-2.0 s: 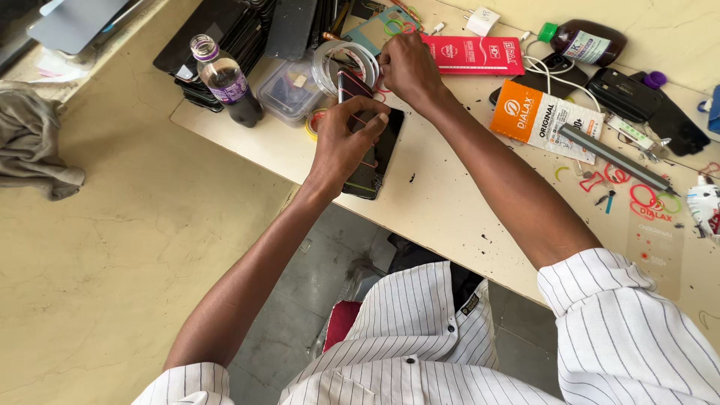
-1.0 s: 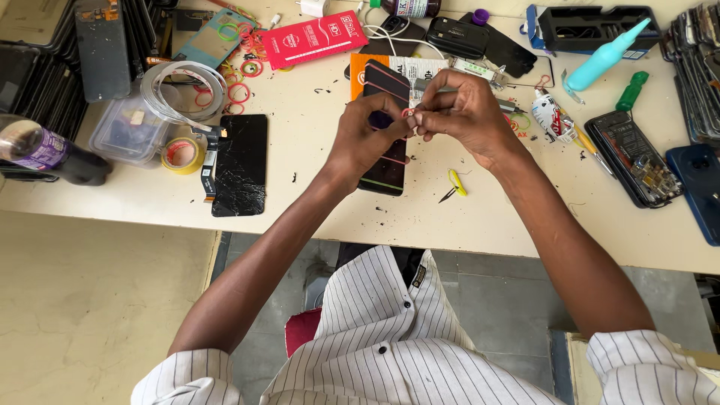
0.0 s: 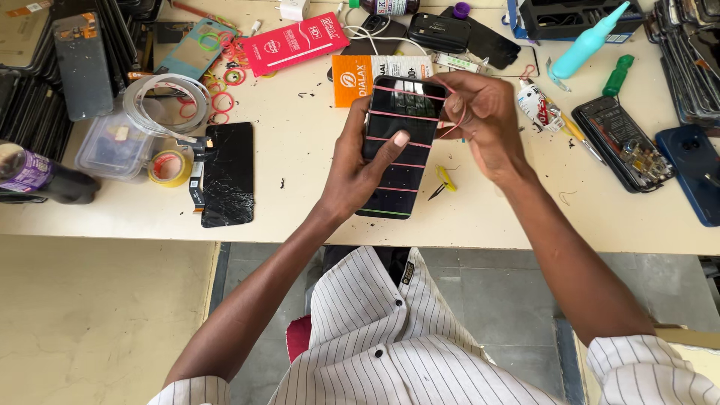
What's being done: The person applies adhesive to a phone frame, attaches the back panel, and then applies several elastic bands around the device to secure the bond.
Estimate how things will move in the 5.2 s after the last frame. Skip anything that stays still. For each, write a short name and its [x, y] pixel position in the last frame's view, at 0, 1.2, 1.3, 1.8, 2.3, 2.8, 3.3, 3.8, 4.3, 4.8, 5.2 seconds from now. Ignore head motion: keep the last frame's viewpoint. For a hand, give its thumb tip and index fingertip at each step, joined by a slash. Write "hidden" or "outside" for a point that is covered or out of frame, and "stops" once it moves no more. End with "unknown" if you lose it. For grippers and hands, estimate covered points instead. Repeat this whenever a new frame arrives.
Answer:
black Redmi smartphone: [399, 146] [364, 121] [362, 118] [357, 131] [355, 133] [304, 159] [285, 180] [262, 185] [278, 146] [399, 144] [425, 142]
pink rubber band: [453, 110] [392, 117] [389, 112] [376, 121] [366, 113] [291, 159] [272, 178] [250, 186] [264, 149] [378, 141] [406, 138]
yellow rubber band: hidden hidden hidden hidden hidden hidden hidden hidden [286, 65] [442, 105] [487, 108]
left hand: [404, 135]/[390, 103] [362, 101]/[344, 74] [360, 100]/[342, 76] [293, 79]/[345, 50] [250, 102]/[335, 66] [307, 138]/[341, 124] [298, 139]/[324, 148] [271, 139]/[297, 144] [271, 102]/[290, 102] [414, 99]/[430, 105] [443, 108]/[459, 79]
right hand: [449, 97]/[433, 81] [394, 174]/[392, 162] [395, 168]/[391, 155] [410, 159]/[406, 137] [402, 151]/[388, 138] [311, 72]/[308, 62] [255, 66]/[254, 65] [208, 91]/[205, 86] [293, 62]/[298, 49] [445, 115]/[438, 109] [540, 95]/[519, 72]

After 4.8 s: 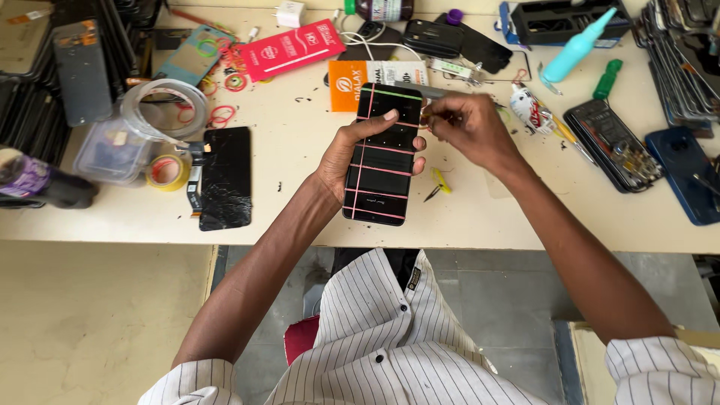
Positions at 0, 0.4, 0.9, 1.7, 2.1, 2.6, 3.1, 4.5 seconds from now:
black Redmi smartphone: [384, 154] [410, 152] [406, 160] [372, 127] [370, 122] [392, 138] [387, 134] [392, 149]
pink rubber band: [362, 152] [391, 148] [387, 161] [355, 132] [358, 135] [412, 145] [406, 137] [410, 152]
yellow rubber band: [426, 115] [469, 118] [452, 125] [395, 120] [386, 107] [378, 133] [373, 133] [375, 147]
left hand: [396, 110]/[413, 116] [426, 119]/[442, 89] [418, 125]/[429, 96] [368, 82]/[370, 43] [296, 79]/[354, 42] [368, 83]/[432, 112] [357, 86]/[416, 112] [343, 105]/[424, 121]
right hand: [430, 124]/[423, 119] [520, 105]/[499, 83] [447, 116]/[428, 102] [411, 161]/[404, 146] [416, 155]/[408, 127] [436, 67]/[424, 65] [434, 84]/[414, 108] [441, 99]/[422, 143]

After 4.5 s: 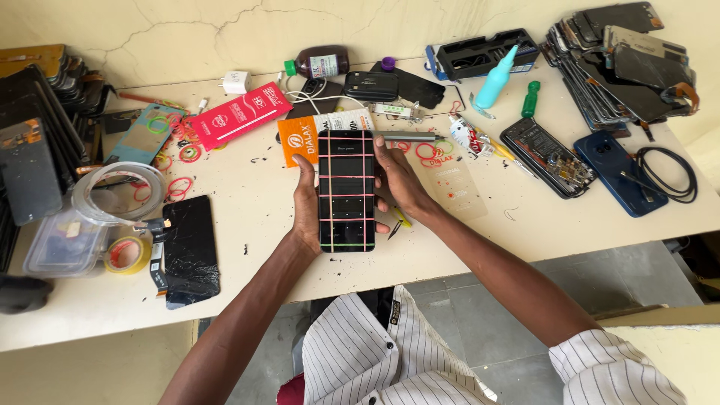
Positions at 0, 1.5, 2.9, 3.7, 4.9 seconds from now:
black Redmi smartphone: [347, 190] [367, 191] [371, 195] [369, 148] [366, 154]
pink rubber band: [363, 190] [391, 188] [352, 197] [349, 150] [345, 157]
yellow rubber band: [331, 190] [348, 192] [387, 193] [388, 148] [384, 152]
left hand: [294, 158]/[371, 161] [308, 146]/[394, 146] [342, 167]/[349, 161] [331, 127]/[342, 110] [322, 134]/[342, 121]
right hand: [381, 139]/[375, 179] [411, 132]/[379, 151] [379, 161]/[367, 148] [405, 106]/[375, 109] [403, 106]/[371, 113]

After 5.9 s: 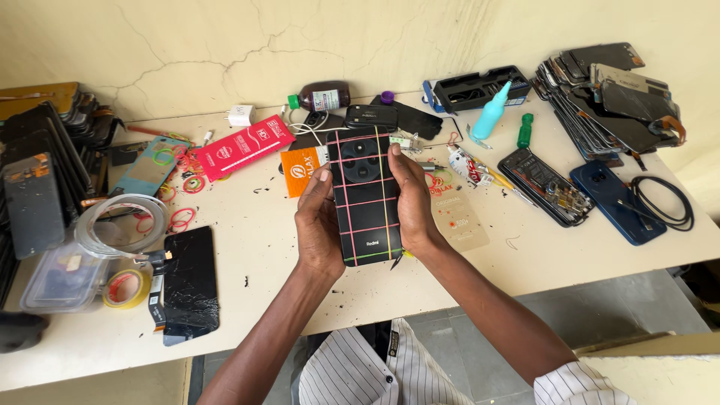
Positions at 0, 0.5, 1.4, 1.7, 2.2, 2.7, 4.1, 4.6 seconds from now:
black Redmi smartphone: [366, 196] [364, 190] [360, 193] [347, 188] [364, 184] [362, 179] [363, 181] [352, 185]
pink rubber band: [345, 198] [346, 192] [341, 195] [333, 189] [367, 183] [379, 175] [375, 179] [336, 188]
yellow rubber band: [384, 194] [382, 188] [378, 191] [366, 181] [347, 194] [344, 183] [345, 185] [367, 180]
left hand: [324, 172]/[343, 159] [324, 169]/[340, 158] [321, 172]/[337, 163] [310, 170]/[324, 164] [298, 176]/[306, 158] [304, 182]/[314, 173] [318, 194]/[332, 177] [292, 178]/[336, 162]
right hand: [399, 148]/[371, 154] [396, 144]/[371, 152] [394, 147]/[366, 155] [360, 183]/[372, 140] [380, 169]/[345, 156] [395, 159]/[339, 150] [392, 167]/[349, 156] [367, 179]/[371, 140]

